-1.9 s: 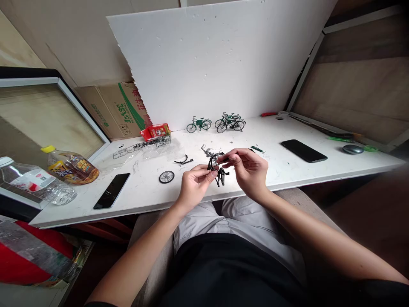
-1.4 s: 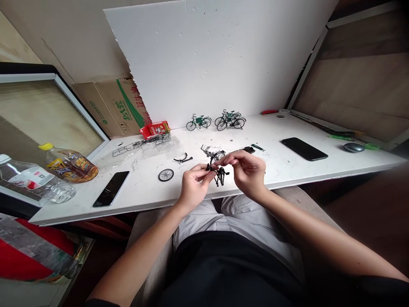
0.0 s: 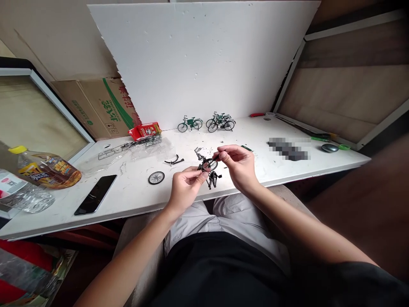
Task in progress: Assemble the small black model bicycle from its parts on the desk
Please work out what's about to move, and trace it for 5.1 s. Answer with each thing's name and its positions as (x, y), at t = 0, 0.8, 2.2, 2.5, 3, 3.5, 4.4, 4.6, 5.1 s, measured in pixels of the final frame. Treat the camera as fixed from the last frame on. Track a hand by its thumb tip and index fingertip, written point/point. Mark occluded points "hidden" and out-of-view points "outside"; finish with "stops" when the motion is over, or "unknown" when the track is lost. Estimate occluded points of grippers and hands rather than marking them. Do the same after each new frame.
black model bicycle frame: (208, 167) (209, 167) (196, 165) (197, 167) (194, 164) (194, 163) (180, 159) (178, 158) (183, 158)
thin black screwdriver: hidden hidden (205, 165) (206, 165) (212, 162) (220, 158) stops
left hand: (210, 172)/(212, 171) (210, 173)/(209, 171) (200, 171)/(202, 173) (201, 173)/(203, 177) (198, 168)/(197, 167) (199, 168)/(197, 167) (183, 160)/(179, 161) stops
right hand: (218, 153)/(218, 150) (217, 155)/(213, 149) (213, 161)/(209, 157) (217, 163)/(209, 162) (216, 155)/(210, 155) (198, 173)/(200, 170) (234, 153)/(233, 154) (228, 149)/(226, 148) (200, 148)/(199, 149)

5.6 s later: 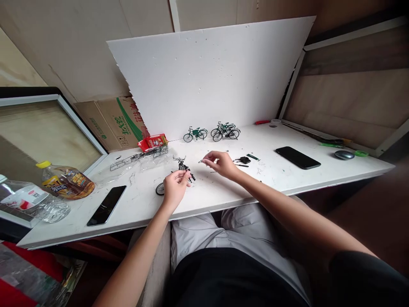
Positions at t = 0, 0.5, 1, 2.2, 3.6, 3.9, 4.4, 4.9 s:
black model bicycle frame: (185, 169) (193, 171) (194, 173) (196, 174) (198, 176) (198, 178) (196, 177) (166, 165)
small silver bicycle part: (201, 161) (204, 173) (206, 178) (207, 180) (207, 180) hidden hidden hidden
left hand: (191, 171)/(189, 173) (203, 176)/(199, 176) (204, 178)/(202, 178) (206, 181)/(204, 178) (201, 179)/(202, 176) (199, 180)/(208, 178) (194, 178)/(202, 178) (165, 161)/(164, 160)
right hand: (202, 161)/(204, 162) (210, 176)/(207, 172) (208, 176)/(208, 176) (210, 175)/(210, 176) (209, 177)/(208, 180) (209, 178)/(208, 182) (215, 166)/(213, 169) (220, 168)/(219, 170)

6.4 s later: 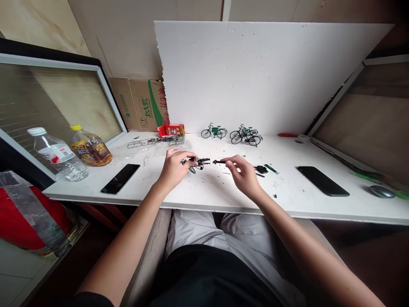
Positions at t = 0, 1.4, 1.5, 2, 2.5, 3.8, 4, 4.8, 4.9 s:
black model bicycle frame: (195, 162) (206, 167) (206, 167) (207, 169) (208, 169) (211, 175) stops
left hand: (194, 160)/(196, 158) (206, 166)/(203, 163) (206, 166)/(203, 163) (208, 169)/(206, 164) (208, 168)/(205, 164) (213, 175)/(213, 171) stops
right hand: (226, 161)/(221, 162) (231, 160)/(226, 159) (231, 160)/(227, 160) (227, 165)/(222, 163) (232, 159)/(228, 158) (222, 168)/(221, 169) (221, 168)/(220, 168) (221, 168)/(218, 167) (220, 169)/(216, 168)

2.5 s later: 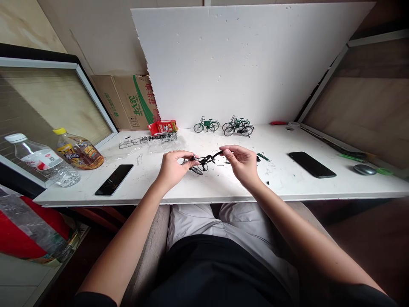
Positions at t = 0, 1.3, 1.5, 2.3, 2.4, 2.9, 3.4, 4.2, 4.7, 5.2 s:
black model bicycle frame: (201, 162) (203, 168) (203, 168) (204, 169) (204, 169) (204, 170) (205, 170) (203, 168) (204, 165) (207, 165)
left hand: (201, 161)/(198, 157) (205, 168)/(206, 164) (206, 168)/(206, 164) (206, 169)/(205, 164) (207, 169)/(205, 164) (208, 169)/(206, 163) (209, 170)/(206, 164) (204, 167)/(207, 164) (204, 162)/(205, 150) (205, 161)/(207, 159)
right hand: (222, 150)/(219, 149) (213, 159)/(213, 161) (212, 159)/(212, 160) (212, 160)/(209, 159) (211, 161)/(208, 160) (210, 163)/(206, 161) (211, 162)/(207, 161) (218, 164)/(208, 169) (206, 170)/(207, 160) (212, 165)/(209, 162)

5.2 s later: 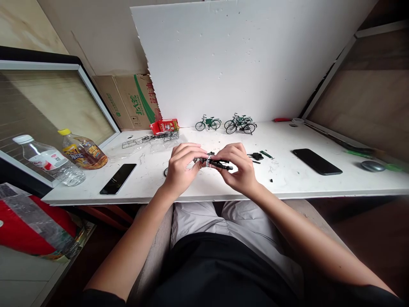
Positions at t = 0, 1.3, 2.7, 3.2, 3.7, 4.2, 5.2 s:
left hand: (208, 159)/(210, 158) (203, 152)/(199, 151) (199, 150)/(197, 152) (198, 151)/(197, 152) (199, 153)/(199, 154) stops
right hand: (215, 163)/(212, 160) (217, 156)/(220, 158) (216, 164)/(218, 165) (215, 166)/(219, 168) (216, 164)/(221, 168) (218, 161)/(222, 166) (216, 162)/(214, 163)

